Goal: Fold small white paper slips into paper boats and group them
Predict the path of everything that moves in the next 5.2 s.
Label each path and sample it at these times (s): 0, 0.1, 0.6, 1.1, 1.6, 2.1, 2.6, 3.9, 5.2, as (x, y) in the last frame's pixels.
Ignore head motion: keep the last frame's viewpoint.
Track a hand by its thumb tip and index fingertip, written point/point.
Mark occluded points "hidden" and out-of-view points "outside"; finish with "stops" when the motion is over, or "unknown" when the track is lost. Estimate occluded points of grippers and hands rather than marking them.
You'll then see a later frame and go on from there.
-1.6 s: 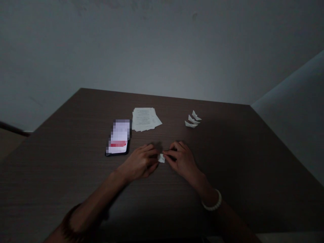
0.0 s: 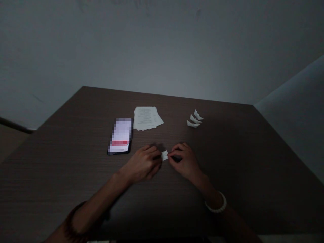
left hand: (161, 164)/(160, 164) (161, 164)/(160, 164) (160, 164)/(165, 158) (161, 164)/(164, 159) (163, 160)/(165, 158) (163, 158)/(165, 157) (164, 156)/(164, 157) (163, 160)/(165, 161) (164, 161)/(167, 164)
right hand: (169, 156)/(167, 157) (170, 156)/(168, 157) (170, 161)/(165, 158) (171, 163)/(168, 164) (169, 159)/(166, 152) (168, 158)/(169, 153) (168, 155)/(170, 156) (168, 158)/(167, 159) (168, 160)/(167, 163)

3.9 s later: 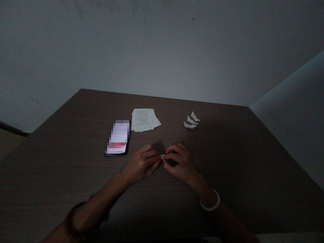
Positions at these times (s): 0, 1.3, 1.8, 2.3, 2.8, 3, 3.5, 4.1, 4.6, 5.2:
left hand: (160, 161)/(162, 162) (161, 162)/(164, 165) (159, 160)/(163, 160) (162, 160)/(162, 160) (157, 159)/(162, 152) (159, 157)/(162, 154) (159, 156)/(161, 156) (160, 159)/(161, 159) (158, 161)/(162, 161) (159, 161)/(160, 164)

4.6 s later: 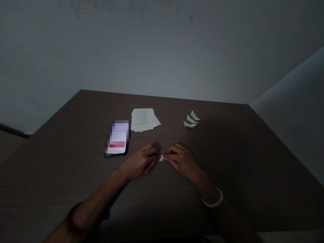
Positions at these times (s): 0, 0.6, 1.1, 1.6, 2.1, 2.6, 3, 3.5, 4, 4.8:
right hand: (165, 158)/(163, 158) (164, 159)/(164, 158) (163, 159)/(164, 158) (162, 159)/(163, 160) (162, 159)/(162, 161) (164, 158)/(165, 161) (163, 157)/(164, 159) (166, 155)/(166, 158) (169, 153)/(166, 153) (163, 152)/(166, 155)

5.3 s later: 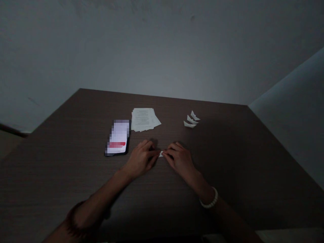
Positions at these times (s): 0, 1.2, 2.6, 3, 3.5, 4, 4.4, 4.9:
left hand: (158, 155)/(160, 156) (153, 162)/(159, 154) (154, 164)/(157, 154) (153, 164)/(157, 155) (153, 165)/(156, 157) (152, 168)/(155, 159) stops
right hand: (163, 153)/(163, 155) (163, 154)/(163, 156) (172, 156)/(165, 151) (164, 154)/(157, 153) (165, 158)/(156, 154) (165, 167)/(155, 160) (167, 167)/(157, 160) (178, 165)/(167, 158)

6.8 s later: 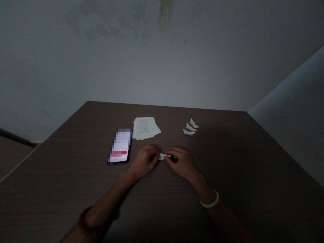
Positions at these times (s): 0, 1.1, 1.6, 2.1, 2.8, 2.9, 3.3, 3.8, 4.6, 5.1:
white folded paper boat: (163, 157) (163, 158) (164, 159) (163, 158) (189, 139) (189, 139) (181, 139) (177, 138) (165, 141) (164, 142)
left hand: (159, 156)/(160, 158) (161, 157)/(162, 161) (161, 158)/(163, 162) (161, 156)/(163, 157) (160, 154)/(161, 155) (159, 154)/(161, 155) (159, 154)/(160, 155) (159, 154)/(161, 155) (157, 152)/(160, 150) (156, 151)/(159, 148)
right hand: (166, 157)/(165, 155) (167, 154)/(164, 154) (169, 156)/(165, 154) (169, 155)/(167, 157) (180, 149)/(177, 147) (183, 145)/(182, 142) (184, 145)/(184, 142) (180, 143)/(180, 141) (173, 144)/(171, 144) (167, 148)/(166, 148)

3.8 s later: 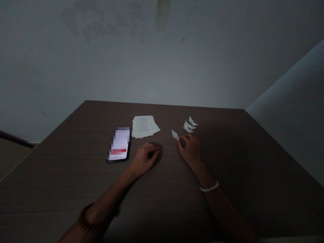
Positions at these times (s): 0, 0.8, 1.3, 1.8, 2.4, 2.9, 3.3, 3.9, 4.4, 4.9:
white folded paper boat: (176, 136) (164, 139) (163, 139) (159, 144) (158, 145) (158, 146) (159, 147) stops
left hand: (159, 152)/(161, 152) (156, 150)/(159, 148) (155, 149)/(158, 146) (153, 147)/(153, 143) (154, 147)/(157, 147) (154, 147)/(155, 150) (153, 148)/(152, 152) (154, 149)/(153, 153) (154, 149)/(153, 154) (156, 151)/(152, 156)
right hand: (179, 141)/(179, 139) (172, 142)/(170, 142) (166, 146)/(165, 146) (167, 147)/(164, 148) (167, 149)/(162, 146) stops

